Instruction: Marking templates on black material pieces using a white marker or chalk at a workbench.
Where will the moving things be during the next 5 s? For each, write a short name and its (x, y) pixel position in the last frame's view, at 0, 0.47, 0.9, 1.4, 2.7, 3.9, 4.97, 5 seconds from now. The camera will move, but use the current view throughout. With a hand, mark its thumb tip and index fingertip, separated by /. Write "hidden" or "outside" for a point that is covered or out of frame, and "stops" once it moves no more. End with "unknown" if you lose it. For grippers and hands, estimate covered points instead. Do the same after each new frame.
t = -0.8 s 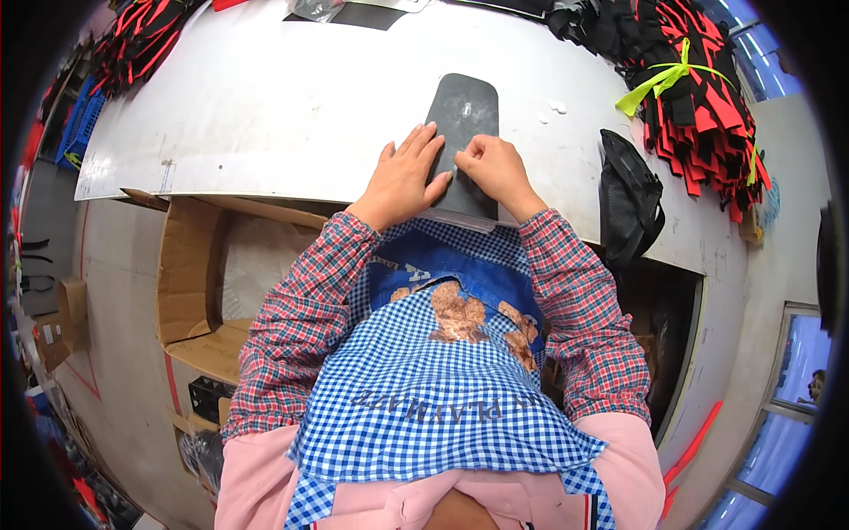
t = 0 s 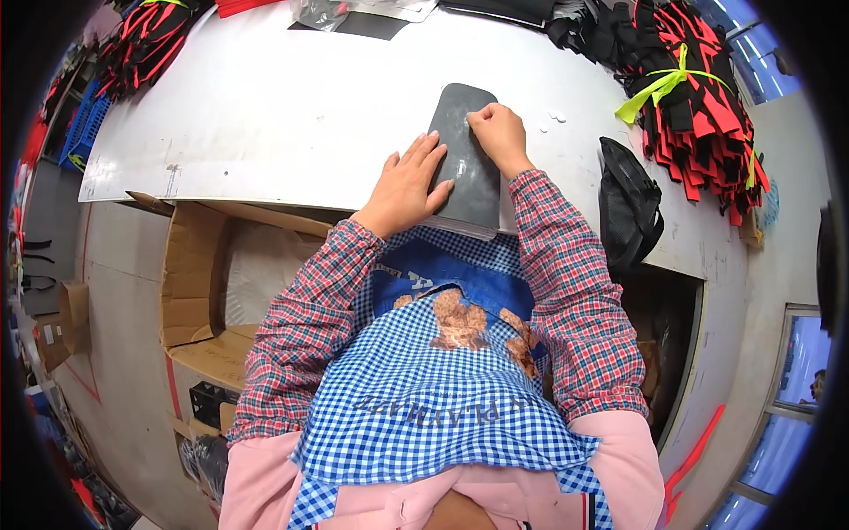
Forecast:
dark gray slotted template: (466, 156) (466, 156) (466, 156) (503, 149) (495, 172) (493, 165) stops
small white chalk piece: (468, 118) (485, 111) (484, 137) (514, 150) (515, 183) stops
translucent plastic sheet: hidden hidden hidden (458, 142) (458, 146) (216, 236) hidden hidden
left hand: (446, 185)/(441, 147) (447, 183)/(442, 146) (443, 183)/(441, 145) (437, 167)/(430, 137) (461, 210)/(458, 186) (239, 283)/(236, 276) (429, 174)/(410, 139) (434, 174)/(415, 138)
right hand: (471, 116)/(479, 124) (487, 111)/(490, 119) (489, 137)/(493, 143) (519, 150)/(517, 157) (525, 184)/(507, 181) (518, 174)/(509, 175) (520, 179)/(509, 181) (523, 180)/(511, 182)

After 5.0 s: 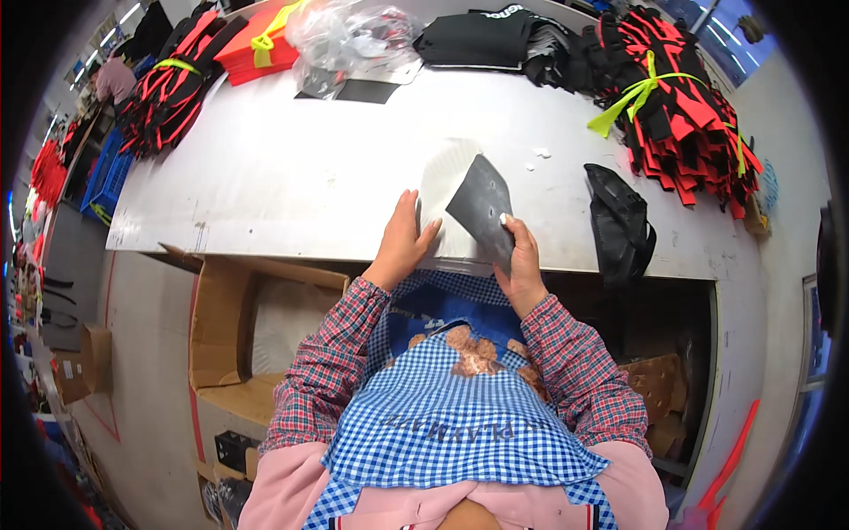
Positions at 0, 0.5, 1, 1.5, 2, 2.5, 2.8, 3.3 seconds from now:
dark gray slotted template: (483, 208) (506, 210) (481, 195) (456, 198) stops
small white chalk piece: (503, 219) (527, 219) (498, 199) (482, 200) (483, 212) stops
left hand: (433, 224)/(413, 193) (439, 232)/(424, 198) (414, 201)/(414, 189) (424, 224)/(416, 205) (423, 232)/(413, 213) (434, 224)/(422, 198) (435, 228)/(423, 201) (445, 220)/(432, 189)
right hand: (510, 218)/(501, 221) (533, 218)/(524, 223) (504, 197)/(501, 202) (485, 199)/(487, 204) (486, 211)/(491, 216) (488, 211)/(492, 215) (489, 210)/(491, 212) (492, 208)/(492, 202)

